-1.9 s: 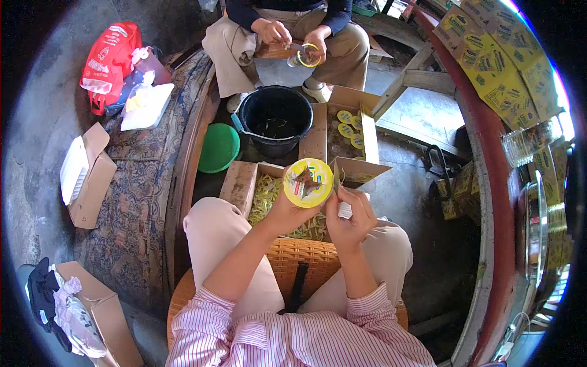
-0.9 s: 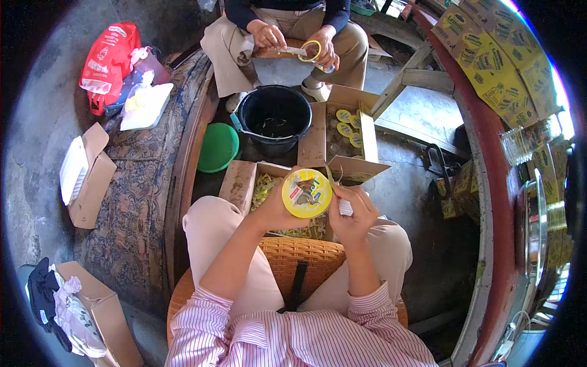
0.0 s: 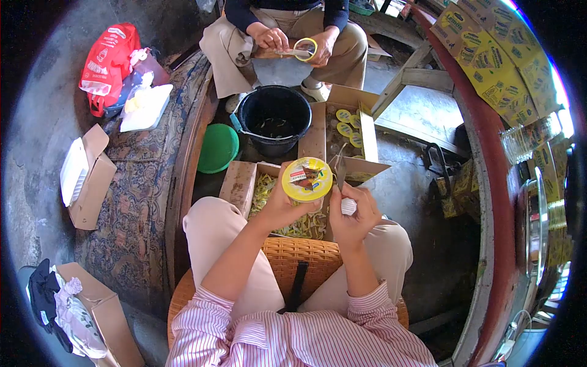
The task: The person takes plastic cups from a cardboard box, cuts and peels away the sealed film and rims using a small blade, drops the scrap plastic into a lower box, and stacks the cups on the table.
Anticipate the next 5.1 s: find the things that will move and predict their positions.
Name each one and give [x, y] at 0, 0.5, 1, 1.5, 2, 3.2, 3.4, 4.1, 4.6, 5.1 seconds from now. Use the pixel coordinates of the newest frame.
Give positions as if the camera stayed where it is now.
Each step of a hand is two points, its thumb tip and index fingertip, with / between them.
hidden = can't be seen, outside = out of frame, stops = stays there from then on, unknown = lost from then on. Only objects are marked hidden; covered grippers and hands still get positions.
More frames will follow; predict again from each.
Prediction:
left hand: [320, 203]/[306, 167] [315, 210]/[312, 173] [314, 209]/[308, 168] [317, 206]/[308, 168] [315, 212]/[312, 173] [319, 210]/[312, 172] [318, 215]/[316, 175] [315, 197]/[307, 164] [319, 202]/[313, 167] [320, 204]/[312, 167]

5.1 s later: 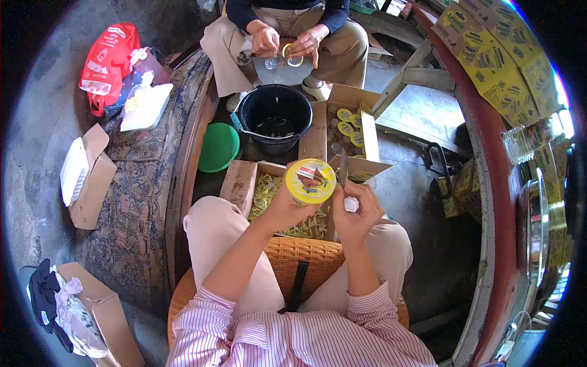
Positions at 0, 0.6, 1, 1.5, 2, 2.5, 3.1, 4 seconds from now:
clear plastic cup with yellow rim: [310, 182] [307, 179] [314, 185] [305, 184] [311, 193] [302, 182] [290, 177] [301, 198]
small knife with white handle: [346, 181] [338, 184] [344, 184] [338, 186] [341, 185] [345, 181] [343, 180] [318, 188]
left hand: [320, 204]/[313, 167] [319, 198]/[304, 160] [324, 208]/[313, 167] [321, 206]/[307, 163] [322, 216]/[316, 173] [313, 206]/[299, 160] [304, 199]/[283, 155] [301, 216]/[305, 178]
right hand: [341, 189]/[345, 184] [335, 189]/[337, 184] [341, 187]/[343, 182] [334, 192]/[337, 189] [336, 191]/[341, 185] [341, 189]/[345, 181] [339, 185]/[345, 169] [335, 196]/[330, 186]

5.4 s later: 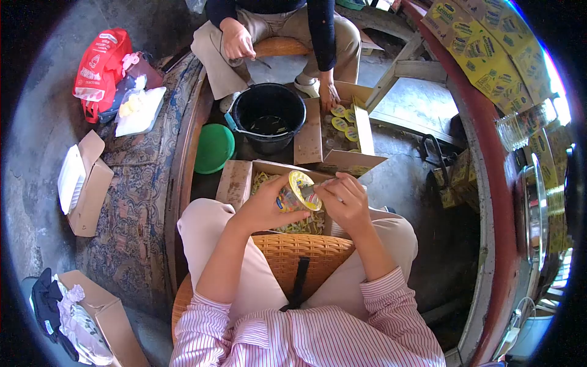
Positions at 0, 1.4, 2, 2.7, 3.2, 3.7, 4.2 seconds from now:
clear plastic cup with yellow rim: [297, 194] [299, 208] [304, 192] [303, 200] [307, 189] [300, 208] [307, 187]
left hand: [308, 215]/[302, 182] [306, 227]/[312, 193] [310, 214]/[307, 176] [309, 221]/[313, 189] [315, 213]/[311, 173] [303, 226]/[315, 205] [306, 208]/[305, 170]
right hand: [324, 196]/[319, 188] [329, 194]/[326, 173] [333, 188]/[328, 166] [329, 186]/[328, 166] [334, 184]/[330, 163] [328, 195]/[326, 170] [336, 183]/[334, 160]

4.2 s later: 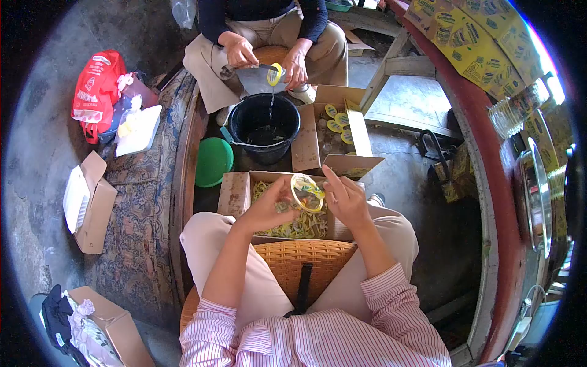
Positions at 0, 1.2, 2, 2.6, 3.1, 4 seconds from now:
clear plastic cup with yellow rim: [301, 195] [293, 226] [297, 222] [296, 192] [293, 192] [269, 162]
small knife with white handle: [318, 193] [319, 206] [323, 192] [329, 195] [322, 202] [319, 203]
left hand: [301, 215]/[298, 177] [298, 238]/[312, 227] [297, 225]/[312, 211] [294, 216]/[298, 176] [297, 213]/[297, 176] [279, 158]/[268, 146]
right hand: [329, 188]/[325, 166] [317, 201]/[316, 179] [326, 198]/[318, 184] [339, 199]/[332, 190] [330, 219]/[316, 199] [334, 213]/[323, 198]

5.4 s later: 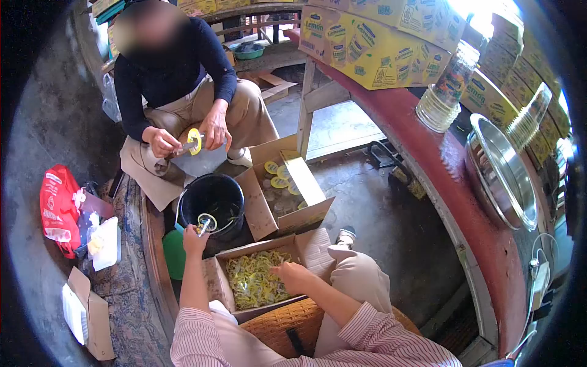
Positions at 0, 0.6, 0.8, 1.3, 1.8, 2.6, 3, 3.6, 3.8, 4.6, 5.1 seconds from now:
clear plastic cup with yellow rim: [204, 225] [199, 198] [244, 104] [444, 2] [465, 66] [453, 71] stops
plastic cup with yellow Lemon lid: hidden hidden hidden hidden hidden hidden hidden hidden hidden [286, 215] [270, 189]
left hand: [206, 234]/[195, 227] [196, 209]/[199, 210] [219, 135]/[210, 131] outside [489, 62]/[464, 23] [460, 109]/[433, 73] [456, 100]/[427, 57] [279, 205]/[273, 203] [280, 209]/[273, 207] [285, 212]/[279, 200] [259, 195]/[251, 190]
right hand: [287, 286]/[275, 275] [288, 285]/[269, 272] [287, 283]/[271, 269] [290, 294]/[270, 281] [287, 294]/[269, 279] [271, 288]/[260, 276] [272, 289]/[263, 276] [288, 295]/[280, 285] [284, 298]/[278, 290] [287, 304]/[275, 288] [283, 297]/[278, 290]

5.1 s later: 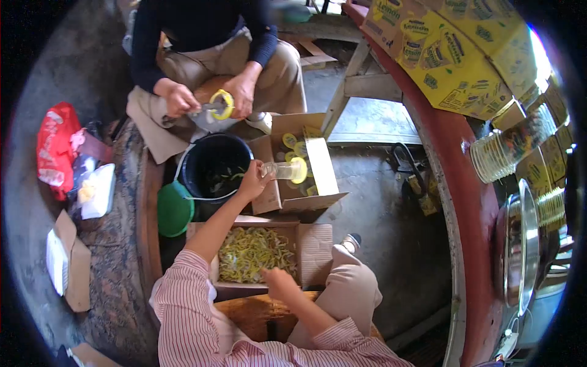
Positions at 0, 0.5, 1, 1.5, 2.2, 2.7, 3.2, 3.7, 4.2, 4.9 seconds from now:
small knife with white handle: hidden [273, 264] [281, 263] [267, 265] [251, 229] [232, 263] [225, 251] [223, 252] [230, 253] [229, 253]
plastic cup with yellow Lemon lid: [285, 171] [246, 310] [208, 258] [200, 266] [207, 249] [216, 248] [222, 251] [225, 249] stops
left hand: [273, 174]/[264, 166] [256, 344]/[268, 304] [228, 264]/[218, 248] [220, 273]/[214, 263] [230, 256]/[203, 235] [237, 258]/[211, 234] [242, 265]/[219, 236] [241, 261]/[216, 234] [242, 262]/[220, 235] [244, 262]/[221, 235]
right hand: [271, 287]/[267, 279] [278, 274]/[274, 263] [289, 272]/[282, 258] [277, 273]/[267, 259] [266, 241]/[258, 225] [243, 265]/[233, 253] [244, 262]/[233, 252] [240, 267]/[229, 254] stops

